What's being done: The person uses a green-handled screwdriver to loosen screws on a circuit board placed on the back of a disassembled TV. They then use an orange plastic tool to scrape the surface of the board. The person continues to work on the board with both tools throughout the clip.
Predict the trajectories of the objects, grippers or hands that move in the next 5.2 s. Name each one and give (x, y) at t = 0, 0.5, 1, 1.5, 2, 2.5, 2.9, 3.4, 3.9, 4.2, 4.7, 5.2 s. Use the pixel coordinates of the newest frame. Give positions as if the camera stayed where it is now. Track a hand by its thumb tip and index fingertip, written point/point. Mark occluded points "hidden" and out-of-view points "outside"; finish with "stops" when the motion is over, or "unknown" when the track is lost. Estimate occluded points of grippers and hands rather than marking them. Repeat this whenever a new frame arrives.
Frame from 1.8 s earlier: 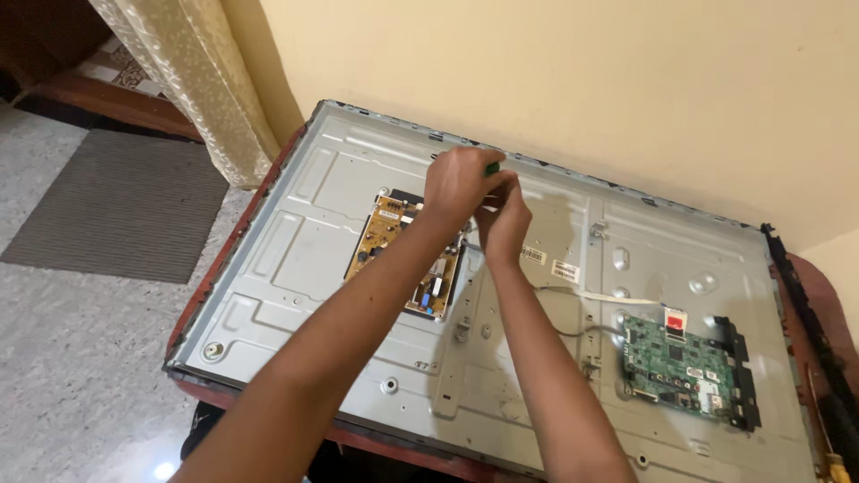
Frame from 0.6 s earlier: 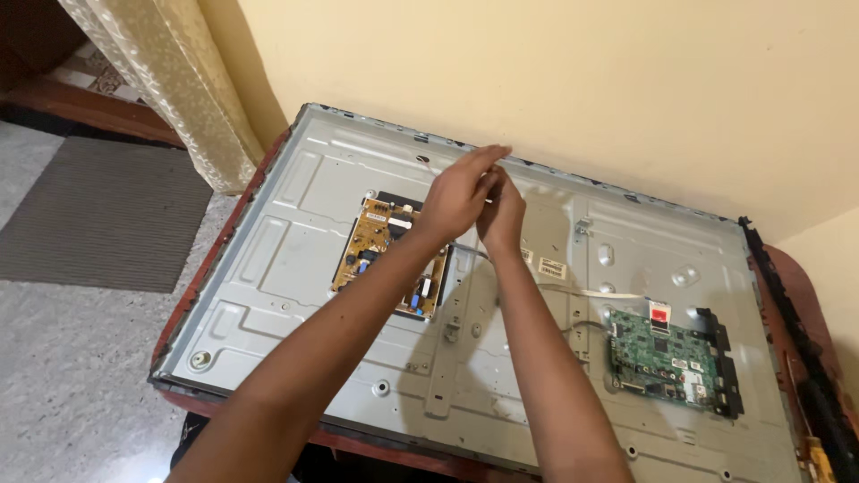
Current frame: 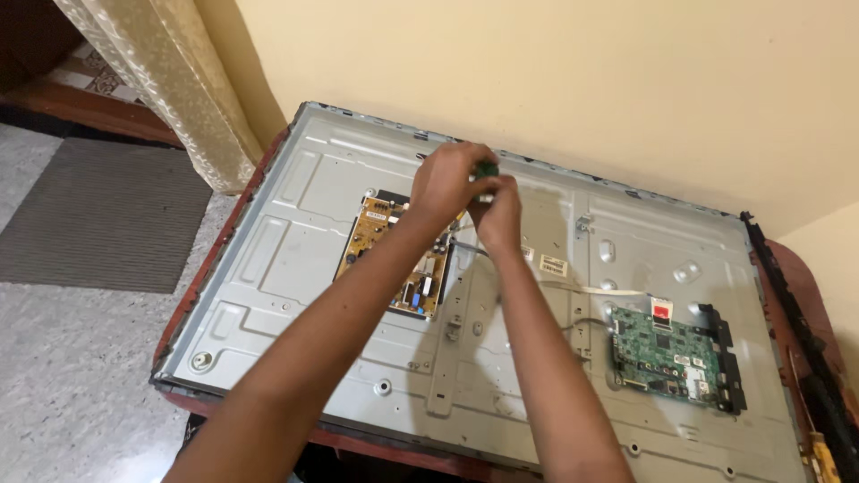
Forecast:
green-handled screwdriver: (482, 180) (475, 175) (479, 181) (453, 185) (391, 240) (252, 274) (370, 246) (381, 171) stops
left hand: (490, 184)/(490, 162) (487, 160)/(491, 136) (484, 164)/(492, 146) (466, 151)/(453, 138) (343, 190)/(338, 178) (181, 237)/(171, 223) (368, 261)/(355, 221) (376, 283)/(361, 251) stops
right hand: (474, 196)/(479, 184) (474, 186)/(475, 183) (474, 191)/(474, 175) (474, 220)/(467, 210) (454, 287)/(453, 274) (416, 367)/(415, 358) (365, 263)/(364, 247) (371, 169)/(374, 164) stops

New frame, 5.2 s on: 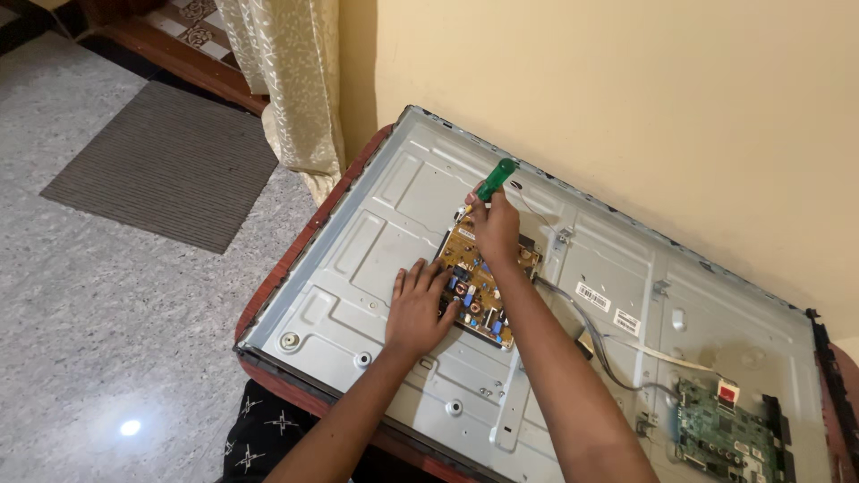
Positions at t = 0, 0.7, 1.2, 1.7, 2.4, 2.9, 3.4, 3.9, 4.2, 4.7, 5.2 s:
green-handled screwdriver: (483, 195) (484, 190) (492, 188) (502, 186) (503, 194) (504, 197) (497, 190) (496, 187) (499, 189) (480, 194) (433, 223)
left hand: (457, 303)/(447, 270) (456, 246)/(434, 209) (502, 169)/(510, 147) (518, 189)/(520, 168) (512, 185)/(521, 161) (511, 201)/(509, 181) (511, 188)/(514, 160) (500, 186)/(500, 157) (506, 192)/(510, 155) (484, 178)/(472, 156) (402, 206)/(395, 190)
right hand: (474, 196)/(478, 192) (466, 192)/(477, 191) (475, 193)/(490, 184) (504, 186)/(500, 188) (494, 194)/(497, 186) (490, 196)/(491, 192) (484, 202)/(488, 189) (480, 206)/(489, 190) (485, 203)/(493, 181) (501, 200)/(501, 179) (492, 261)/(486, 249)

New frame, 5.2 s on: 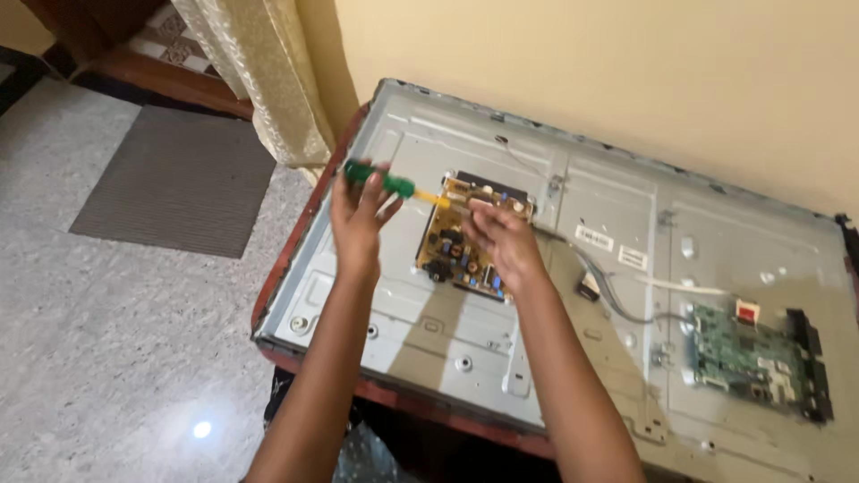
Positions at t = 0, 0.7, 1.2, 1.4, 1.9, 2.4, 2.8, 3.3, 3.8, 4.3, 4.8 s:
green-handled screwdriver: (407, 190) (416, 327) (418, 324) (417, 327) (410, 325) (472, 353) (656, 361) (692, 364) (677, 384) stops
brown circuit board: (472, 237) (472, 237) (472, 237) (472, 237) (472, 237) (472, 237) (472, 237) (472, 237) (474, 239) (473, 244) (447, 328)
left hand: (373, 179)/(366, 166) (392, 299)/(396, 300) (396, 297)/(398, 297) (396, 299)/(396, 298) (388, 297)/(390, 299) (452, 315)/(448, 311) (451, 330)/(452, 318) (428, 286)/(414, 263) (439, 286)/(440, 259) (434, 301)/(433, 274) (406, 388)/(408, 356)
right hand: (477, 218)/(471, 209) (496, 339)/(487, 325) (513, 343)/(501, 338) (544, 350)/(537, 345) (616, 376)/(612, 364) (521, 406)/(518, 375) (660, 392)/(666, 370) (668, 369)/(678, 353) (480, 297)/(487, 258) (480, 311)/(491, 277) (459, 396)/(464, 357)

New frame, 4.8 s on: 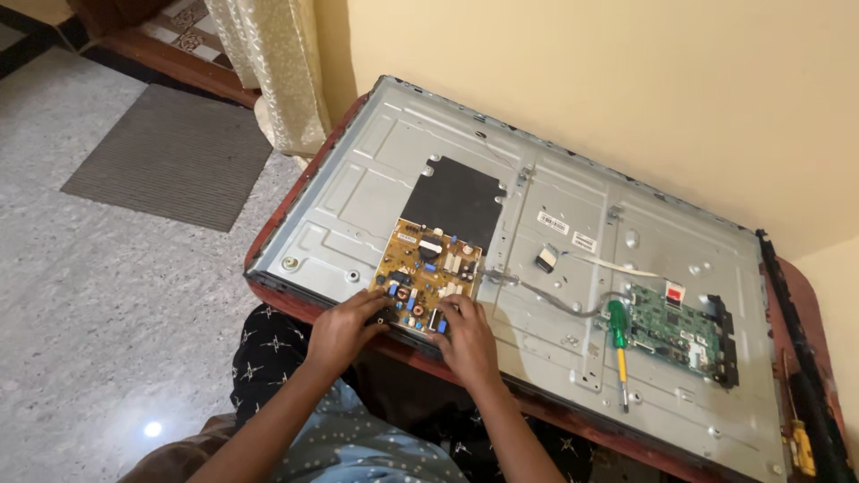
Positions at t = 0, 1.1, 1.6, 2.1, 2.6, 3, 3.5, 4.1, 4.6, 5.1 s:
orange plastic brush tool: hidden outside outside outside (845, 397) (778, 385) (677, 366) (518, 337) (431, 311) (414, 285)
left hand: (384, 326)/(389, 299) (359, 257)/(353, 235) (354, 262)/(349, 246) (689, 339)/(692, 320) (804, 446)/(814, 429) (400, 258)/(394, 239) (341, 254)/(336, 234) (392, 253)/(391, 235) (380, 316)/(380, 263) (387, 316)/(385, 274)
right hand: (430, 339)/(437, 305) outside/(826, 482) (799, 418)/(809, 410) (841, 448)/(850, 460) (836, 428)/(852, 439) (839, 432)/(855, 443) (786, 385)/(798, 380) (532, 385)/(535, 349) (471, 347)/(460, 318) (451, 318)/(436, 296)

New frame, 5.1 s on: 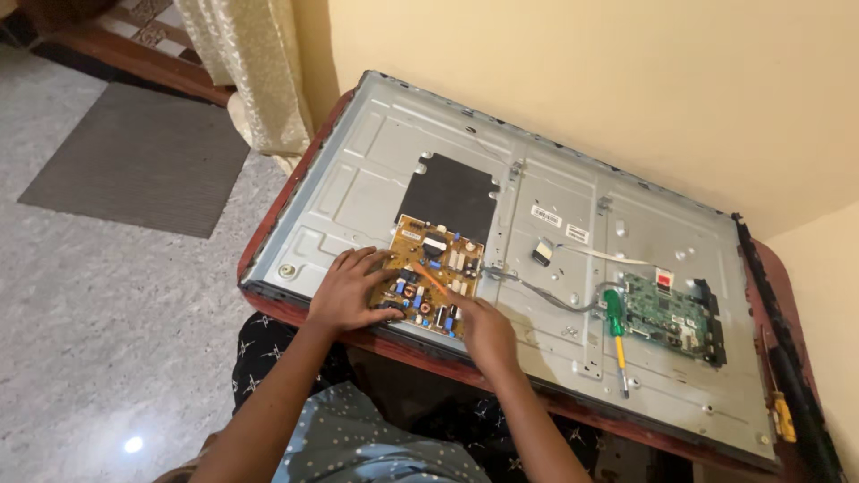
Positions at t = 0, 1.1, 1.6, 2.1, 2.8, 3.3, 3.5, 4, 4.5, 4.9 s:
orange plastic brush tool: (438, 284) (415, 274) (432, 278) (459, 238) (465, 259) (482, 251) (471, 240) (477, 252) (479, 251) (501, 261)
right hand: (466, 315)/(450, 292) (442, 307)/(424, 279) (456, 307)/(439, 279) (488, 249)/(465, 236) (498, 276)/(477, 263) (517, 277)/(492, 257) (498, 261)/(476, 243) (502, 273)/(487, 258) (515, 272)/(494, 259) (533, 273)/(509, 259)

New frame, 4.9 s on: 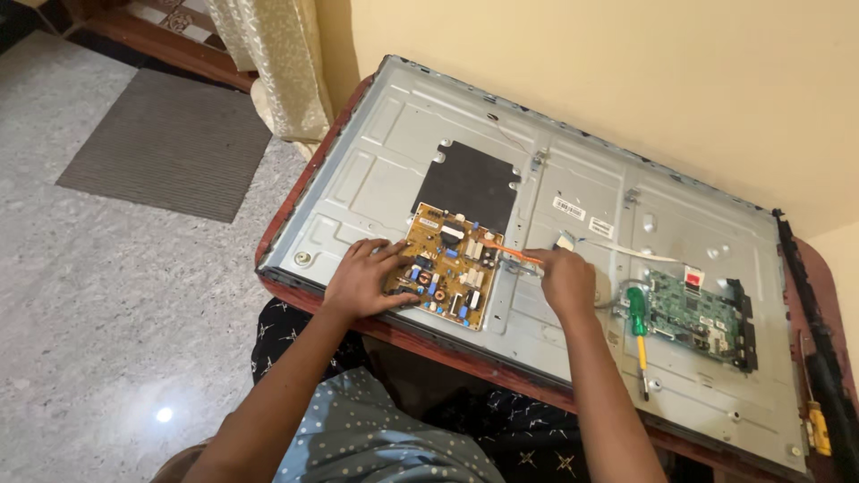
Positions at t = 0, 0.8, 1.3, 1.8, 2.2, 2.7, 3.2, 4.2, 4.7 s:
orange plastic brush tool: (518, 255) (500, 263) (502, 268) (505, 269) (505, 271) (502, 287) (482, 279) (497, 286) (499, 284)
right hand: (551, 268)/(526, 252) (513, 284)/(506, 266) (520, 289)/(514, 274) (509, 291)/(509, 269) (512, 297)/(510, 278) (513, 321)/(511, 299) (486, 307)/(485, 285) (507, 314)/(503, 292) (506, 318)/(502, 294)

